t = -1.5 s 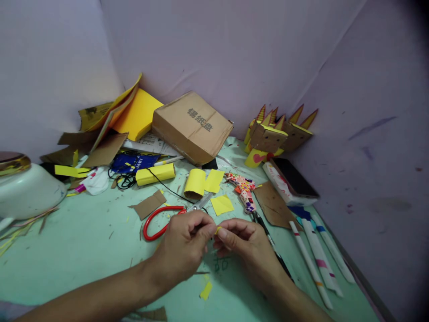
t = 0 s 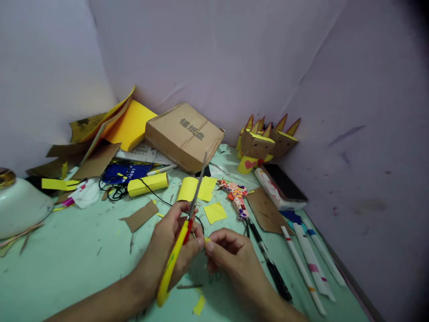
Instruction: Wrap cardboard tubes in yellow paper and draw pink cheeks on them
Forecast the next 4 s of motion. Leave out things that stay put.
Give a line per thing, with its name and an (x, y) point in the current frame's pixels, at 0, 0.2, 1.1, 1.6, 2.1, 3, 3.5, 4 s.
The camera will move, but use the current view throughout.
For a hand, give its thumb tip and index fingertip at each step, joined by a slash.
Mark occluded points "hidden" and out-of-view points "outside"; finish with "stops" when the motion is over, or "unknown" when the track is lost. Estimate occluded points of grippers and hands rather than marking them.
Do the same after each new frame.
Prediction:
scissors with red and yellow handles: (189, 221) (194, 228) (204, 239) (186, 227) (182, 226) (198, 237) (205, 242) (205, 243)
small yellow paper cutout: (207, 240) (205, 250) (238, 225) (224, 223) (205, 248) (237, 223) hidden hidden
left hand: (209, 236)/(197, 214) (205, 245)/(201, 220) (197, 258)/(211, 229) (200, 233)/(202, 226) (206, 244)/(201, 224) unknown
right hand: (201, 243)/(205, 249) (199, 253)/(204, 254) (238, 223)/(234, 222) (222, 226)/(223, 232) (201, 252)/(205, 258) (237, 220)/(237, 223) (230, 227)/(230, 227) (226, 230)/(228, 234)

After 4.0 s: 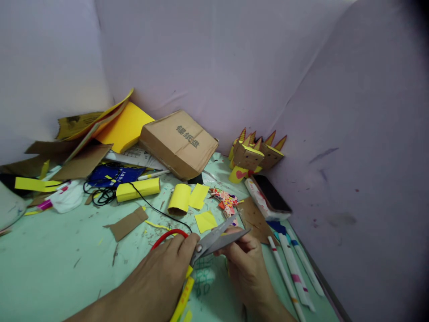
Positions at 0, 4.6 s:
scissors with red and yellow handles: (195, 253) (73, 240)
left hand: (184, 273)/(199, 237) (120, 201)/(118, 196)
right hand: (217, 240)/(219, 244) (208, 241)/(208, 249)

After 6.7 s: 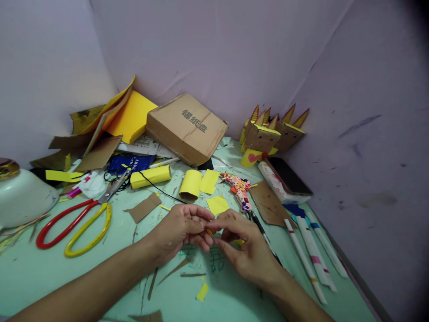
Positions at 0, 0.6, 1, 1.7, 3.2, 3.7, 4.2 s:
small yellow paper cutout: (210, 233) (211, 231) (217, 223) (215, 226) (213, 223) (216, 233) (217, 229)
left hand: (212, 226)/(213, 220) (212, 231)/(213, 223) (220, 227)/(215, 232) (216, 229)/(214, 238) (216, 221)/(215, 234) (217, 228)/(212, 233) (215, 233)/(214, 236)
right hand: (216, 242)/(204, 230) (211, 232)/(210, 233) (217, 223)/(216, 228) (213, 226)/(209, 226) (213, 228)/(214, 234) (215, 221)/(218, 232) (216, 219)/(217, 228)

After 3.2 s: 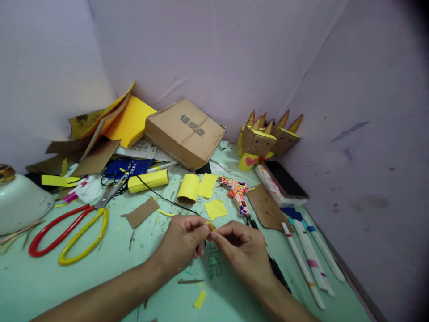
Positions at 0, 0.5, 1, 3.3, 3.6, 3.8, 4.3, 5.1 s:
small yellow paper cutout: (211, 227) (214, 237) (215, 233) (201, 221) (175, 184) (180, 183) (184, 193) (197, 213)
short yellow tube: (188, 188) (188, 188) (188, 188) (188, 188) (188, 188) (188, 190) (193, 199) (206, 215)
left hand: (214, 225)/(213, 239) (215, 232)/(210, 238) (213, 238)/(212, 241) (200, 223)/(197, 228) (177, 186)/(174, 190) (181, 183)/(177, 187) (188, 195)/(187, 195) (198, 213)/(193, 217)
right hand: (211, 233)/(212, 239) (212, 226)/(215, 237) (213, 224)/(215, 233) unknown

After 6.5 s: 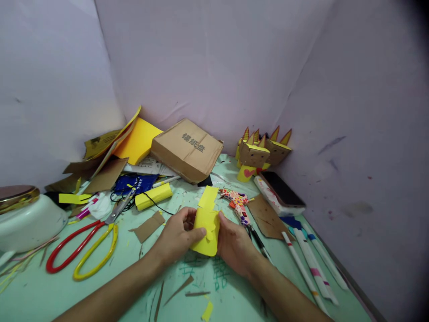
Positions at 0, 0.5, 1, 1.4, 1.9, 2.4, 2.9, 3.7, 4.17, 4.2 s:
small yellow paper cutout: (210, 232) (206, 230) (205, 231) (205, 233) (208, 228) (201, 223) (198, 218) (207, 224) stops
short yellow tube: (206, 233) (206, 231) (205, 232) (205, 231) (208, 230) (207, 230) (210, 204) (181, 204) stops
left hand: (208, 230)/(203, 217) (204, 230)/(203, 217) (207, 226)/(204, 218) (206, 226)/(205, 218) (205, 226)/(200, 232) (201, 219)/(195, 224) (198, 216)/(192, 221) (204, 224)/(201, 226) (205, 227)/(203, 229) (205, 227)/(203, 229)
right hand: (215, 211)/(196, 215) (207, 229)/(199, 214) (205, 230)/(200, 215) (206, 238)/(200, 214) (204, 234)/(203, 216) (203, 239)/(203, 215) (215, 220)/(216, 197) (209, 232)/(207, 226) (211, 227)/(209, 224) (210, 227)/(209, 224)

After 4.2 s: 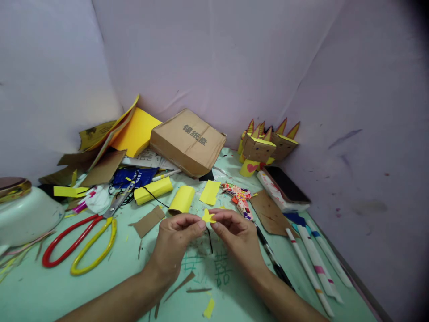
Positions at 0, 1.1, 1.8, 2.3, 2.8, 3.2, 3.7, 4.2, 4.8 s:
small yellow paper cutout: (208, 216) (199, 219) (199, 219) (199, 219) hidden hidden hidden hidden hidden
long yellow tube: (153, 191) (155, 187) (201, 215) (219, 194) (205, 213) (205, 223) (210, 222) (211, 232) (205, 218)
thin black cord: (162, 204) (162, 204) (162, 204) (156, 186) (152, 189) stops
left hand: (208, 224)/(205, 226) (157, 194)/(154, 182) (184, 228)/(207, 205) (145, 175)/(140, 167) (202, 231)/(200, 209) (202, 228)/(199, 216) (208, 232)/(205, 214) (213, 263)/(217, 231) (209, 234)/(201, 216)
right hand: (213, 223)/(211, 220) (214, 222)/(212, 213) (202, 248)/(210, 204) (227, 209)/(226, 200) (216, 228)/(214, 205) (214, 223)/(214, 209) (215, 228)/(217, 207) (218, 253)/(216, 195) (207, 244)/(209, 202)

